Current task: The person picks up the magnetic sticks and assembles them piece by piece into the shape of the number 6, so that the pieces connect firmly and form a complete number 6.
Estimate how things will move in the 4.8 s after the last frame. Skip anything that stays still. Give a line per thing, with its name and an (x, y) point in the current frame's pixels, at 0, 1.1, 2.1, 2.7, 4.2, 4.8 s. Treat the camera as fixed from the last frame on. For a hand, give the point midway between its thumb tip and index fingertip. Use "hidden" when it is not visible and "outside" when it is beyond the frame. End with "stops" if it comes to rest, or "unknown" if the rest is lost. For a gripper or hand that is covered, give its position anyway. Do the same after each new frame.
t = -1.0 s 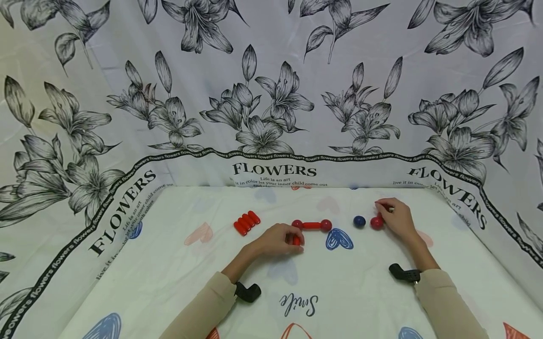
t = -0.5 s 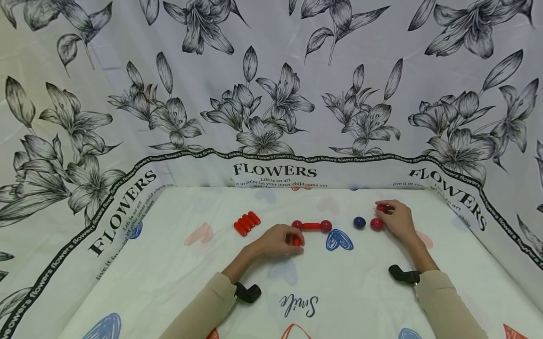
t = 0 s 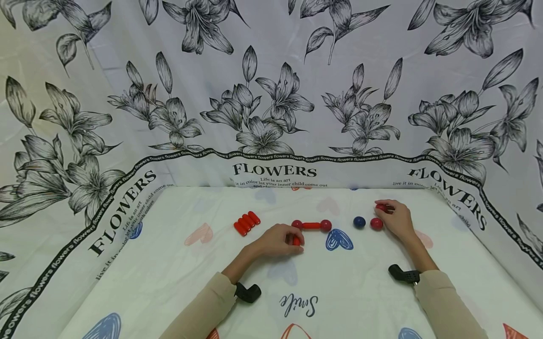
red magnetic ball: (382, 207) (370, 195) (340, 203) (317, 221) (295, 251) (294, 252)
left hand: (297, 250) (297, 250) (297, 250) (296, 242) stops
right hand: (372, 206) (361, 194) (331, 203) (308, 223) (288, 253) (310, 224)

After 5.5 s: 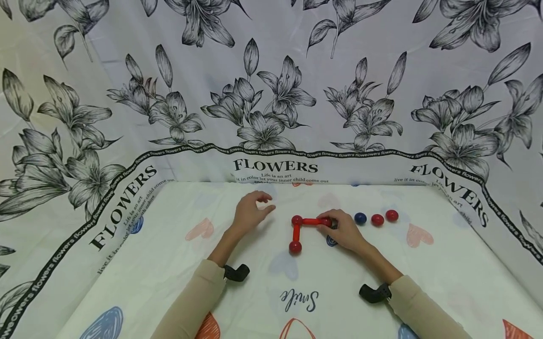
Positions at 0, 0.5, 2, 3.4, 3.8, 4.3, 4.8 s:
red magnetic stick: (254, 212) (255, 210) (264, 204) (269, 215) (274, 213) (278, 217) (283, 223)
left hand: (268, 204) (256, 209) (265, 205) (267, 214) (274, 217) (277, 221) (281, 227)

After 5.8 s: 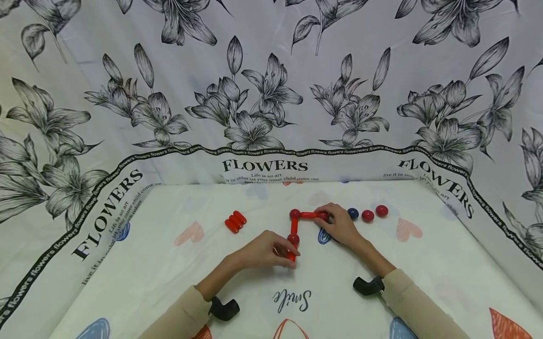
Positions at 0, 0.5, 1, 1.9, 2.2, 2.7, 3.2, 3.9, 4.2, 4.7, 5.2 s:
red magnetic ball: (295, 215) (293, 213) (287, 200) stops
red magnetic stick: (308, 215) (306, 213) (300, 203) stops
red magnetic ball: (323, 216) (321, 212) (315, 203) (312, 199) stops
red magnetic stick: (294, 227) (293, 225) (287, 212) stops
red magnetic ball: (294, 239) (294, 237) (288, 222) stops
red magnetic stick: (292, 255) (293, 253) (288, 237) stops
left hand: (291, 263) (292, 260) (288, 243) (288, 243) (288, 243) (288, 243) (289, 243) (288, 240) stops
right hand: (309, 218) (307, 215) (302, 205) (301, 202) (301, 204) (301, 201) (303, 200) (319, 194) (334, 202) (352, 205) (346, 214)

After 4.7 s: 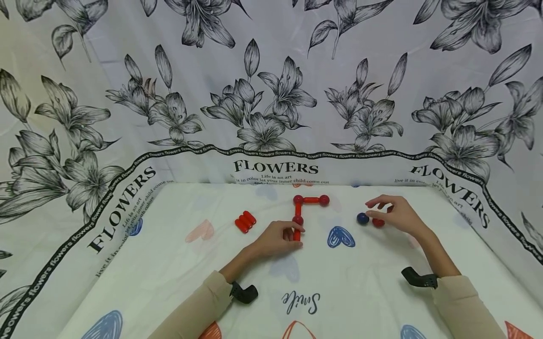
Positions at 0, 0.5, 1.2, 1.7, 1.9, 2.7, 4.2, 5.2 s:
blue magnetic ball: (362, 218) (361, 220) (356, 215) (341, 219) (338, 221) (316, 238) (297, 247) (297, 247)
right hand: (363, 210) (357, 219) (348, 215) (334, 221) (330, 223) (310, 241) (307, 239) (317, 199)

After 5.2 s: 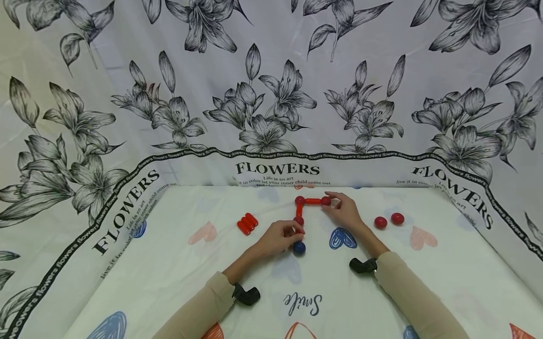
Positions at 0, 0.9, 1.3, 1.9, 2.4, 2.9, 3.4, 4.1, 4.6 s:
red magnetic stick: (252, 219) (252, 219) (252, 219) (252, 219) (253, 219) (252, 219) (250, 218) (255, 209) (282, 211)
left hand: (298, 237) (273, 219) (249, 212) (247, 216) (246, 218) (245, 219) (243, 218) (249, 208) (274, 210)

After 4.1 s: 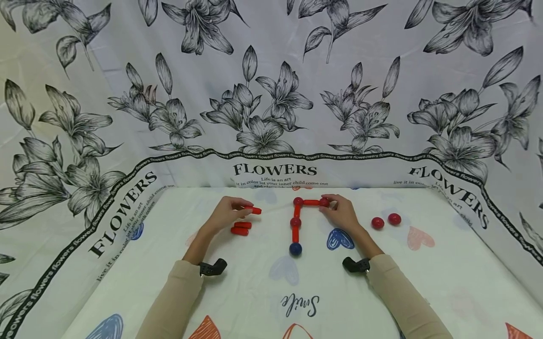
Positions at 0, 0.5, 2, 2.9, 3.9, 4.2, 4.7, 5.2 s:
red magnetic stick: (253, 210) (279, 212) (310, 222) (311, 222) (308, 221) (309, 219) (309, 218) (310, 223)
left hand: (246, 210) (271, 211) (299, 214) (297, 222) stops
right hand: (316, 203) (315, 202) (315, 202) (316, 201) (303, 223) stops

